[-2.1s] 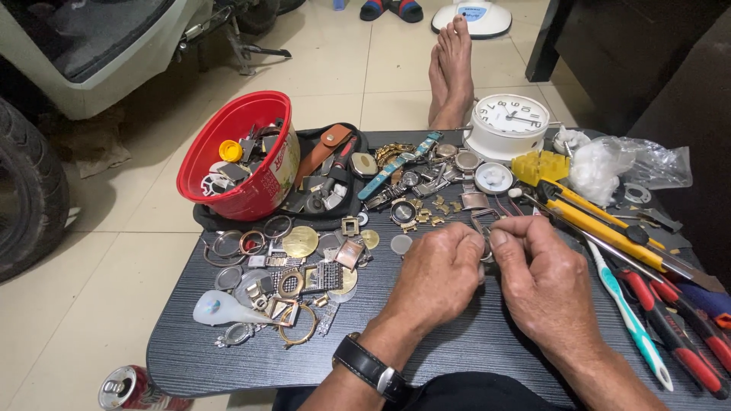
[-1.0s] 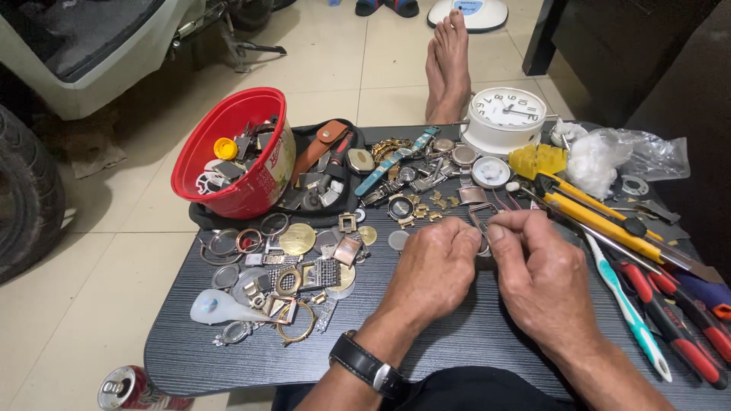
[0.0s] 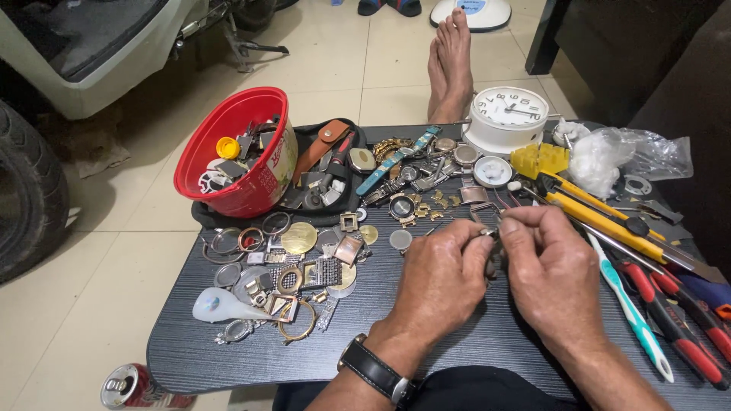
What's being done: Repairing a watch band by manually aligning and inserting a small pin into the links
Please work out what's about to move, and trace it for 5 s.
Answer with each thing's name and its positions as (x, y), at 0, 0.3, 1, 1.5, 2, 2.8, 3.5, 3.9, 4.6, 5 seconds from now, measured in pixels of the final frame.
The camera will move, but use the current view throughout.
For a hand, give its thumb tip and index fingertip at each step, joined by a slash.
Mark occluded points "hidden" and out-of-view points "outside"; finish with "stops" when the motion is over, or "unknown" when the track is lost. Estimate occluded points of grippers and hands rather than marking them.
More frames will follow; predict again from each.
left hand: (484, 244)/(486, 247) (483, 247)/(485, 250) (481, 240)/(489, 229) (475, 232)/(479, 224) (474, 232)/(481, 235) (480, 249)/(475, 250) (478, 235)/(473, 239) (474, 236)/(475, 238) (484, 238)/(485, 229) (488, 242)/(487, 228)
right hand: (507, 230)/(508, 224) (510, 232)/(507, 228) (514, 243)/(514, 214) (493, 241)/(495, 223) (505, 235)/(497, 222) (532, 235)/(529, 209) (527, 234)/(511, 226) (513, 238)/(511, 220) (507, 233)/(510, 218) (507, 228)/(512, 216)

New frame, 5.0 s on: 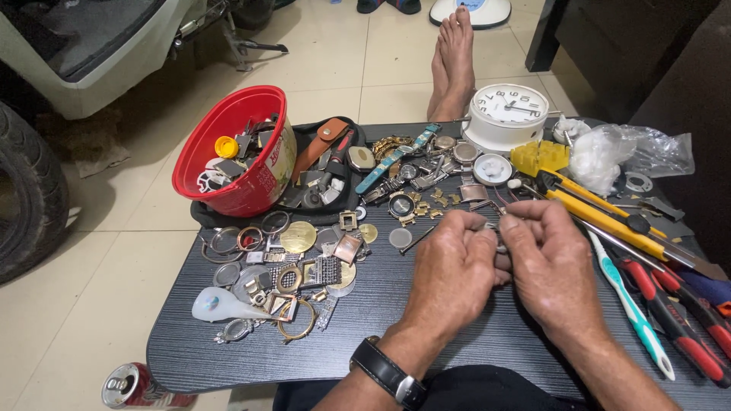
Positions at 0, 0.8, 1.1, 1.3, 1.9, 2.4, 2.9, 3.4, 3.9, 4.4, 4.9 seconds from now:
square silver watch case: (492, 229) (489, 231) (483, 229) (480, 228) (485, 230) (485, 230) (475, 221) (473, 221) (476, 224) (475, 226) (480, 231)
left hand: (488, 240)/(487, 226) (482, 234)/(477, 224) (484, 236)/(480, 229) (478, 232)/(473, 226) (479, 233)/(474, 234) (479, 236)/(477, 242) (467, 225)/(468, 211) (472, 224)/(469, 224) (476, 230)/(474, 234) stops
right hand: (508, 226)/(512, 214) (507, 227)/(516, 208) (500, 229)/(503, 218) (498, 239)/(495, 220) (504, 237)/(506, 218) (504, 226)/(510, 224) (501, 233)/(497, 219) (491, 243)/(489, 227) (501, 235)/(504, 231) (490, 247)/(494, 246) (496, 245)/(499, 247)

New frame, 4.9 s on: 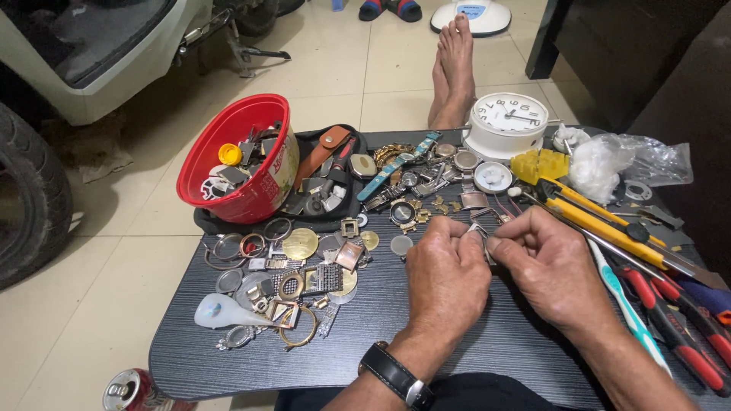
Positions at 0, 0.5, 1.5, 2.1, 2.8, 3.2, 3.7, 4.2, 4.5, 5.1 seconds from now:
square silver watch case: (479, 235) (482, 235) (485, 241) (487, 245) (489, 240) (498, 242) (497, 249) (496, 248) (502, 252) (490, 250)
small grey sandpaper piece: hidden hidden hidden (497, 244) (501, 237) (502, 223) (501, 229) (499, 235) (498, 239) (499, 247)
left hand: (471, 238)/(473, 244) (475, 236)/(476, 233) (476, 237)/(464, 217) (471, 238)/(469, 222) (479, 246)/(468, 211) (489, 244)/(483, 231) (485, 242)/(490, 246) (484, 247)/(490, 245) (489, 248)/(486, 247) (478, 239)/(469, 224)
right hand: (495, 249)/(498, 251) (495, 237)/(500, 225) (497, 238)/(493, 227) (501, 241)/(497, 224) (506, 234)/(500, 213) (517, 230)/(504, 215) (508, 238)/(495, 225) (502, 226)/(502, 221) (502, 230)/(498, 221) (501, 235)/(495, 216)

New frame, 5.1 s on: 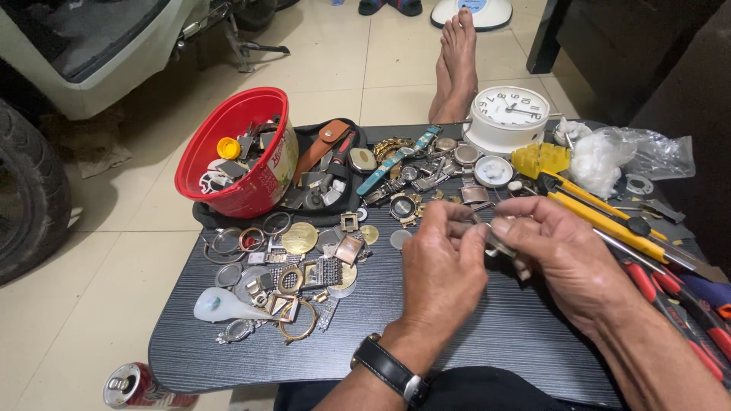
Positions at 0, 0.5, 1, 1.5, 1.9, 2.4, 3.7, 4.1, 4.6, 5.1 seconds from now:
square silver watch case: (491, 243) (500, 246) (499, 249) (491, 239) (489, 230) (488, 229) (492, 248) stops
small grey sandpaper piece: (500, 241) (505, 233) hidden hidden hidden hidden hidden (517, 223) hidden hidden
left hand: (480, 233)/(470, 217) (485, 238)/(485, 236) (485, 237)/(486, 241) (482, 232)/(483, 224) (487, 236)/(487, 226) (481, 235)/(481, 224) (480, 236)/(471, 210) (474, 234)/(467, 213) (485, 236)/(473, 209) (471, 236)/(463, 210)
right hand: (502, 229)/(497, 210) (509, 220)/(507, 214) (506, 224)/(506, 219) (496, 235)/(494, 221) (503, 232)/(499, 215) (501, 239)/(497, 212) (500, 226)/(504, 223) (528, 214)/(533, 206) (502, 237)/(498, 219) (499, 236)/(498, 230)

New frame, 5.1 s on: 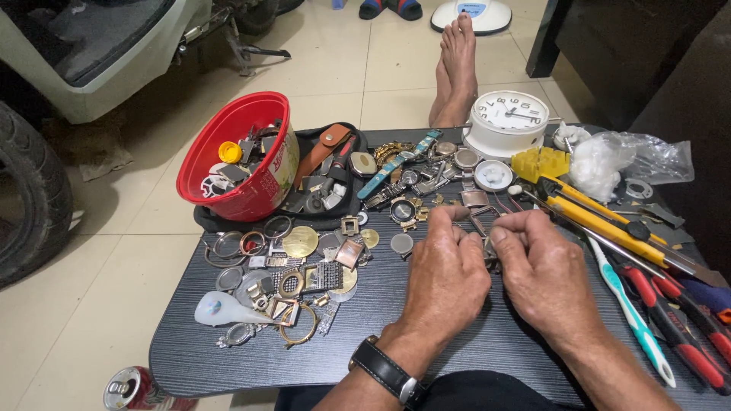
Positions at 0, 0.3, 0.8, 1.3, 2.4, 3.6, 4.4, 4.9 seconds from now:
square silver watch case: (489, 249) (484, 246) (486, 245) (484, 243) (485, 245) (479, 233) (478, 237) (502, 246)
small grey sandpaper piece: hidden hidden hidden (507, 238) (496, 254) hidden hidden hidden
left hand: (471, 239)/(463, 213) (468, 236)/(459, 211) (475, 235)/(466, 209) (469, 231)/(466, 221) (470, 233)/(470, 221) (466, 225)/(470, 228) (462, 225)/(456, 205) (486, 235)/(483, 203)
right hand: (499, 239)/(498, 233) (491, 244)/(488, 236) (492, 247)/(483, 245) (522, 230)/(519, 223) (504, 240)/(504, 224) (490, 238)/(487, 217) (494, 235)/(489, 227) (506, 214)/(495, 215)

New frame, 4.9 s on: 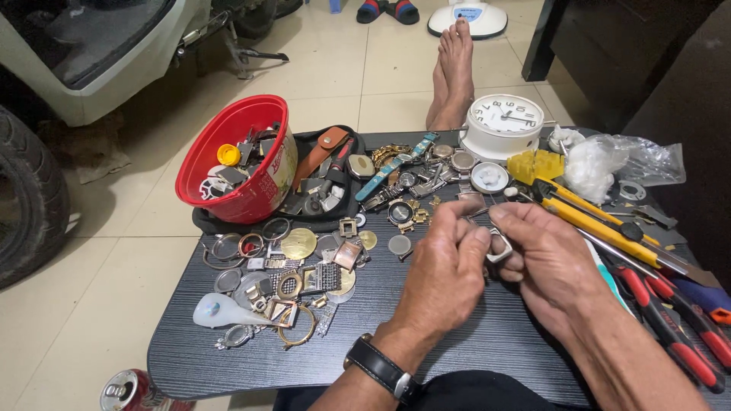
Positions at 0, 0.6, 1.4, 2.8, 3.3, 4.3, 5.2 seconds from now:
square silver watch case: (497, 245) (487, 240) (463, 224) (465, 225) (466, 225) (470, 229) (473, 231)
left hand: (480, 234)/(478, 203) (471, 232)/(472, 201) (451, 227)/(452, 230) (455, 236)/(464, 216) (454, 234)/(465, 214) (464, 237)/(468, 213) (464, 240)/(470, 217)
right hand: (501, 213)/(491, 215) (496, 217)/(493, 210) (469, 241)/(472, 226) (481, 227)/(486, 224) (479, 231)/(480, 227) (491, 236)/(493, 230) (490, 244)/(490, 244)

